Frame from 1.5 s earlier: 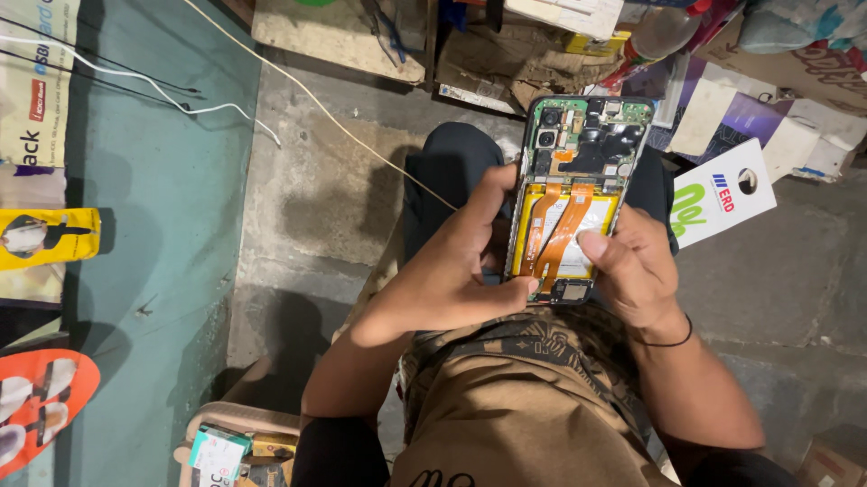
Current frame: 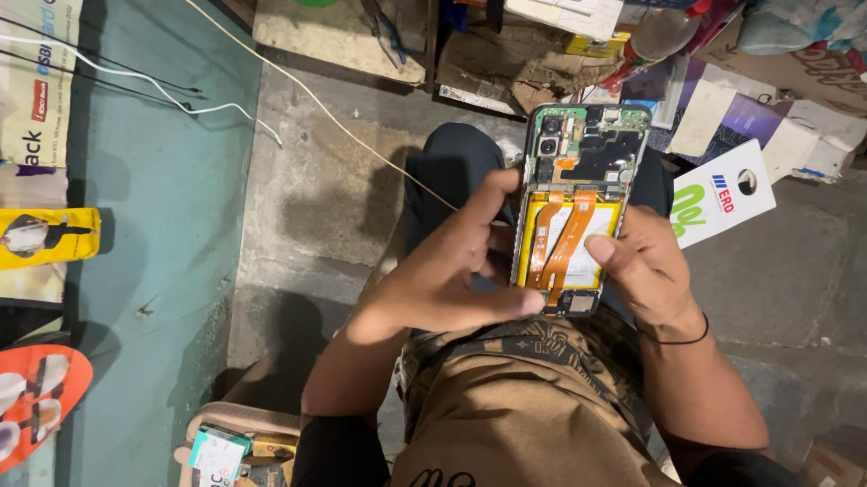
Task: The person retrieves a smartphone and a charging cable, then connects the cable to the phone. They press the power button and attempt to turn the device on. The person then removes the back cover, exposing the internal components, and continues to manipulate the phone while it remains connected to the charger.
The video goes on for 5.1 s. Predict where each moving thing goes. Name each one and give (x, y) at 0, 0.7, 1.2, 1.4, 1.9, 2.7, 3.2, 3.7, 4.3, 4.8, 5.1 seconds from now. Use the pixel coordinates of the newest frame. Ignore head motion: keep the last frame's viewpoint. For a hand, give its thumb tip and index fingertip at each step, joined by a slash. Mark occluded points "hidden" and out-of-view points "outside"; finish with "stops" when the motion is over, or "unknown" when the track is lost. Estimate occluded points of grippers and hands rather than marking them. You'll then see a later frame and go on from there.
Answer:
left hand: (533, 294)/(541, 180) (534, 270)/(550, 192) (531, 273)/(549, 198) (531, 273)/(552, 194) (535, 271)/(555, 188) (533, 274)/(550, 197) (531, 272)/(549, 192) stops
right hand: (601, 243)/(567, 220) (605, 250)/(571, 228) (606, 257)/(575, 238) (606, 258)/(575, 238) (607, 255)/(574, 235) (608, 253)/(574, 235) (605, 252)/(570, 230) (604, 253)/(571, 229) (603, 253)/(571, 233) stops

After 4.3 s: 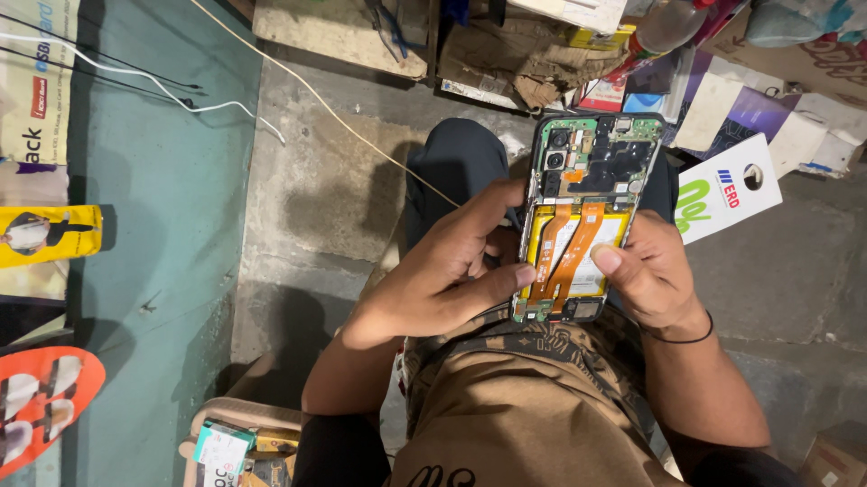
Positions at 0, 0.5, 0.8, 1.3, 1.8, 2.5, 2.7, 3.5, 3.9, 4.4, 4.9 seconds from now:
opened black smartphone: (587, 215) (587, 216) (585, 216) (584, 216) (528, 266) (528, 439) (526, 456) outside outside outside outside
left hand: (532, 270)/(550, 186) (528, 272)/(548, 190) (529, 272)/(549, 191) (523, 273)/(543, 194) (545, 275)/(516, 213) (547, 476)/(524, 425) outside/(520, 444) outside outside outside outside
right hand: (605, 253)/(573, 233) (605, 254)/(573, 236) (604, 254)/(571, 238) (598, 253)/(566, 240) (539, 295)/(539, 298) (543, 448)/(536, 438) (543, 467)/(535, 454) outside outside outside outside

